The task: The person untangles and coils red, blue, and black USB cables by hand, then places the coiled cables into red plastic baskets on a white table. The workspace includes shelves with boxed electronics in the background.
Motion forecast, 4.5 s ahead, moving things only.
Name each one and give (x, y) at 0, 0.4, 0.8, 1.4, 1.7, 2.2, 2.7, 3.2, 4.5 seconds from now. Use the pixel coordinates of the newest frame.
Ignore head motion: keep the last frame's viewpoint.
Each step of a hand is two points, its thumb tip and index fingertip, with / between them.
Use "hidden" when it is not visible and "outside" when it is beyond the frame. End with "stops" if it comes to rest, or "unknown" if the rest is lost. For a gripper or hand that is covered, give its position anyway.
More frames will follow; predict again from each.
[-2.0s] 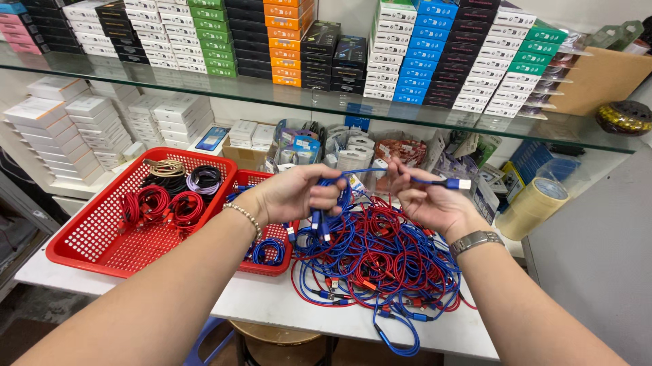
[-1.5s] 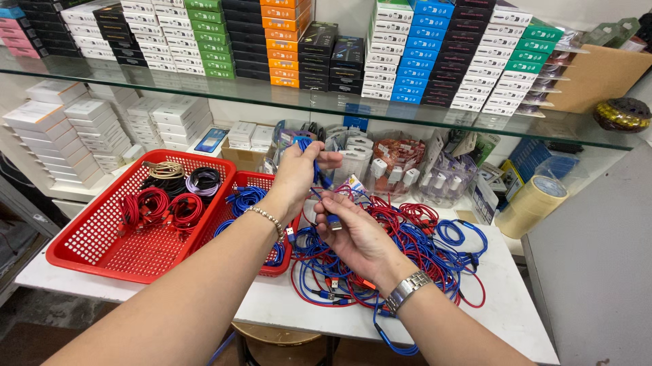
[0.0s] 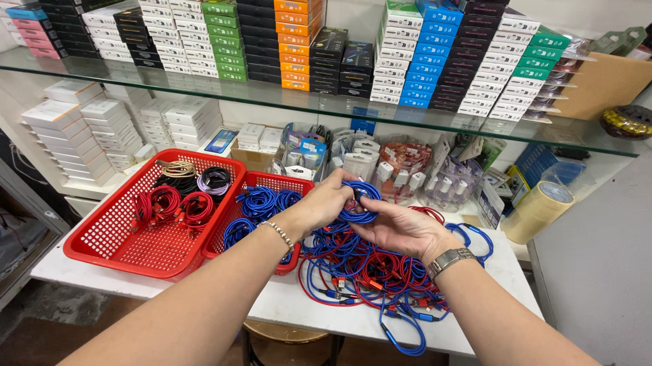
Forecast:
blue USB cable: (358, 201) (330, 215) (267, 199) (278, 240) (284, 239) (287, 244) stops
red USB cable: hidden hidden hidden hidden hidden hidden (347, 205) (350, 202) (409, 147)
left hand: (350, 192)/(354, 183) (333, 202)/(333, 194) (272, 197)/(275, 187) (268, 250)/(259, 246) (266, 247)/(264, 240) (293, 223)/(285, 223) (335, 219)/(331, 223) (333, 218)/(330, 219) (361, 207)/(366, 224)
right hand: (367, 199)/(357, 197) (362, 202)/(355, 204) (297, 191)/(295, 189) (284, 232)/(281, 230) (286, 234)/(282, 233) (292, 213)/(290, 211) (364, 222)/(362, 230) (375, 201)/(367, 198) (453, 131)/(426, 137)

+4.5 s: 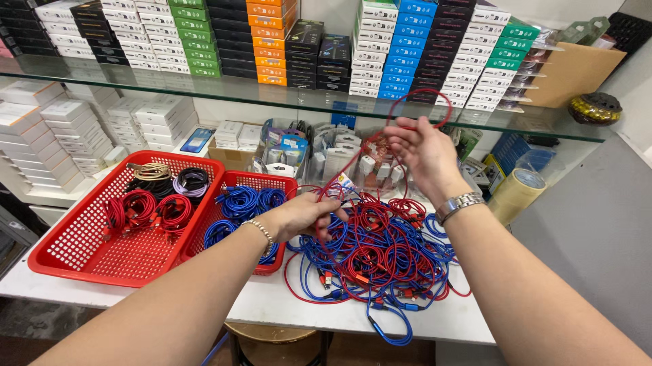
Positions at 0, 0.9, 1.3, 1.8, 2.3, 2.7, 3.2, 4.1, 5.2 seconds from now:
red USB cable: (382, 137) (370, 266) (369, 183) (358, 182) (331, 163) (289, 183) (288, 182) (330, 184) (372, 200)
left hand: (336, 200)/(343, 217) (349, 173)/(366, 178) (359, 216)/(334, 171) (341, 172)/(359, 191) (307, 109)/(323, 109) (282, 124)/(300, 129) (279, 149)/(290, 159) (310, 185)/(309, 200) (368, 178)/(369, 196)
right hand: (424, 120)/(398, 127) (396, 269)/(385, 287) (385, 183)/(364, 180) (377, 177)/(370, 192) (344, 188)/(330, 191) (299, 215)/(285, 230) (300, 206)/(285, 225) (364, 172)/(359, 183) (388, 188)/(382, 199)

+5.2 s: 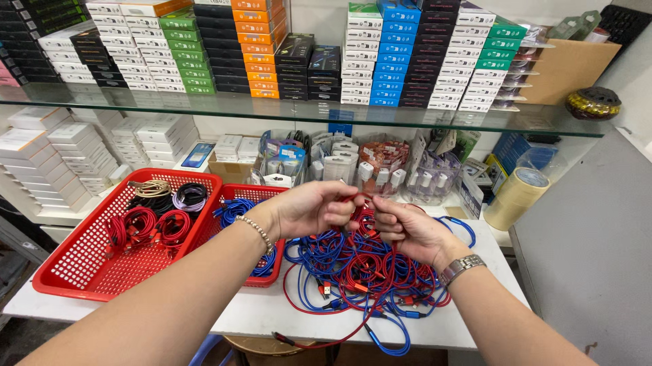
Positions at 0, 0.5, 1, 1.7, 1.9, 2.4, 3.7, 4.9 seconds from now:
red USB cable: (364, 208) (339, 201) (352, 167) (346, 208) (356, 198) (363, 193) (247, 199) (160, 188)
left hand: (356, 187)/(358, 205) (345, 199)/(336, 201) (341, 134)/(344, 146) (351, 181)/(355, 195) (355, 187)/(357, 197) (355, 203)/(356, 204) (226, 197)/(227, 192) (141, 192)/(147, 189)
right hand: (379, 196)/(373, 207) (353, 223)/(340, 236) (368, 220)/(353, 220) (366, 188)/(360, 198) (374, 183)/(365, 190) (376, 184)/(375, 184) (258, 191)/(258, 185) (161, 181)/(165, 179)

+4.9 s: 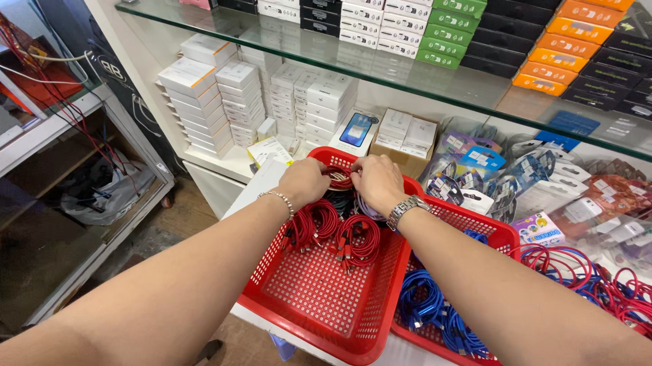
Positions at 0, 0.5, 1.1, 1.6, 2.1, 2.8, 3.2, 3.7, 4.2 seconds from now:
coiled red USB cable: (322, 219) (322, 219) (327, 207) (335, 214) (330, 224) stops
left hand: (324, 179)/(324, 175) (276, 177)/(281, 172) (302, 198)/(305, 196) (320, 196)/(316, 187) (492, 211)/(491, 198) outside outside outside (638, 328)/(632, 301)
right hand: (354, 176)/(355, 173) (309, 209)/(317, 201) (340, 202)/(337, 189) (352, 207)/(345, 191) (502, 219)/(495, 210) outside outside outside outside

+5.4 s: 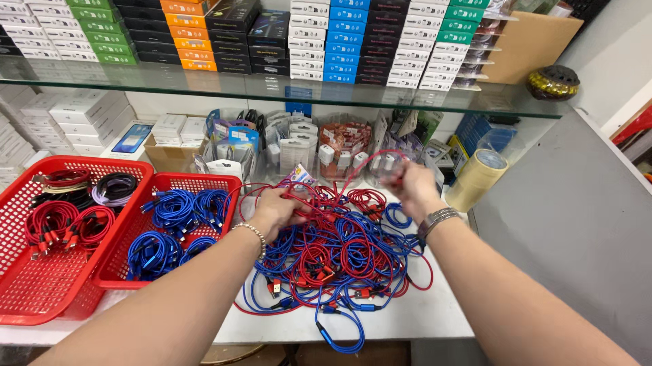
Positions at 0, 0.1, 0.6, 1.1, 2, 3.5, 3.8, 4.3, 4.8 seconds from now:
red multi-head USB cable: (341, 188) (341, 186) (339, 184) (336, 171) (346, 199) (353, 226) (344, 214) (320, 207) (351, 203)
left hand: (302, 205)/(306, 196) (282, 198)/(282, 198) (327, 159)/(338, 165) (347, 209)/(350, 211) (324, 182)/(331, 196) (294, 152)/(308, 167) (320, 158)/(329, 182) (243, 164)/(256, 172) (335, 218)/(326, 235)
right hand: (406, 164)/(400, 165) (443, 166)/(438, 166) (356, 200)/(349, 200) (341, 174)/(337, 186) (359, 210)/(344, 216) (417, 307)/(422, 304) (358, 226)/(347, 236) (389, 235)/(406, 244) (391, 191)/(380, 199)

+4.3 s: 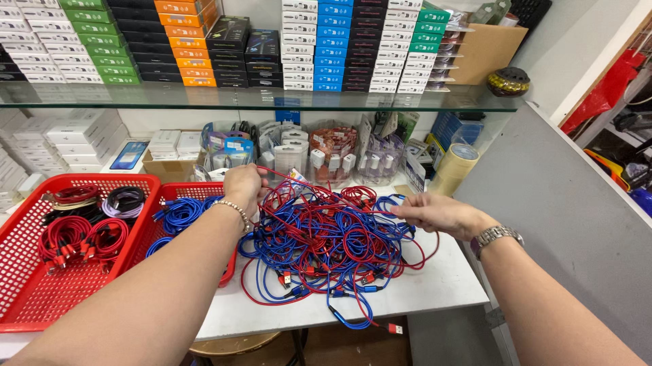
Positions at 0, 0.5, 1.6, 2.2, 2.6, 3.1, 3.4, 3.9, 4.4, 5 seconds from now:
red multi-head USB cable: (331, 195) (360, 188) (309, 181) (318, 194) (309, 155) (316, 178) (271, 191) (325, 180) (298, 180) (332, 183)
left hand: (258, 165)/(269, 171) (347, 202)/(340, 218) (311, 210)/(280, 151) (324, 182)/(308, 200) (294, 136)/(321, 147) (301, 129)/(317, 128) (284, 152)/(296, 159) (328, 169)/(332, 194) (301, 145)/(317, 149) (322, 152)/(328, 165)
right hand: (393, 213)/(409, 219) (392, 175)/(384, 183) (329, 173)/(322, 178) (359, 170)/(354, 176) (374, 155)/(370, 160) (324, 207)/(318, 218) (299, 234)/(292, 255) (384, 149)/(376, 154) (304, 245)/(291, 265) (357, 180)/(352, 190)

